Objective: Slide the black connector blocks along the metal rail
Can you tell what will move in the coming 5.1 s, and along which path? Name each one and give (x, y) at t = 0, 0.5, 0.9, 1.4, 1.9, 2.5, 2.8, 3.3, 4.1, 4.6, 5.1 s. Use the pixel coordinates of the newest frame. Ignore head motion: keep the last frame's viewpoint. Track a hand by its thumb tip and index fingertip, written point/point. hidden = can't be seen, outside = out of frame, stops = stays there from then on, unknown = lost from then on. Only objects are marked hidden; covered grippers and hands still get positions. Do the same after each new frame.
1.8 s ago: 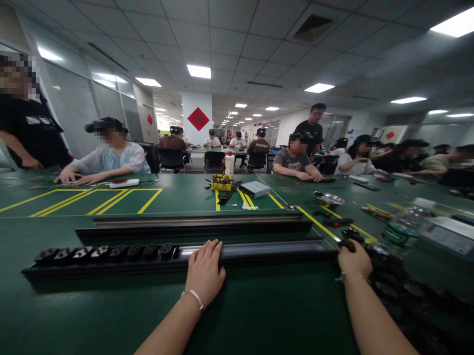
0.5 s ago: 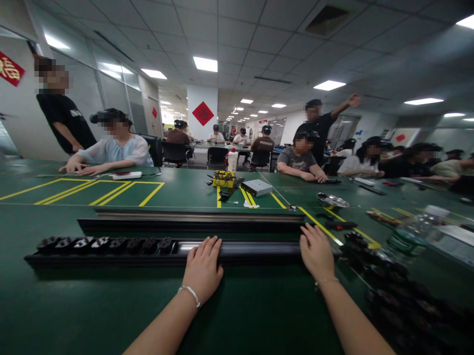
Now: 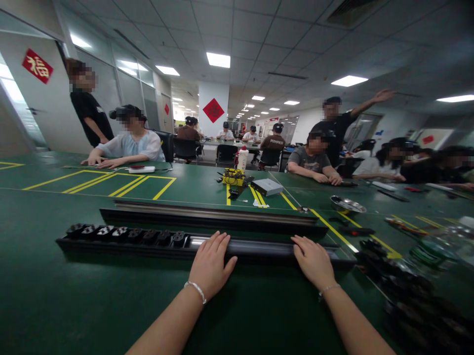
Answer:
left hand: (232, 256)/(230, 237) (218, 248)/(208, 233) (211, 243)/(205, 228) (201, 241)/(193, 228) (200, 239)/(188, 226) (187, 240)/(188, 229) stops

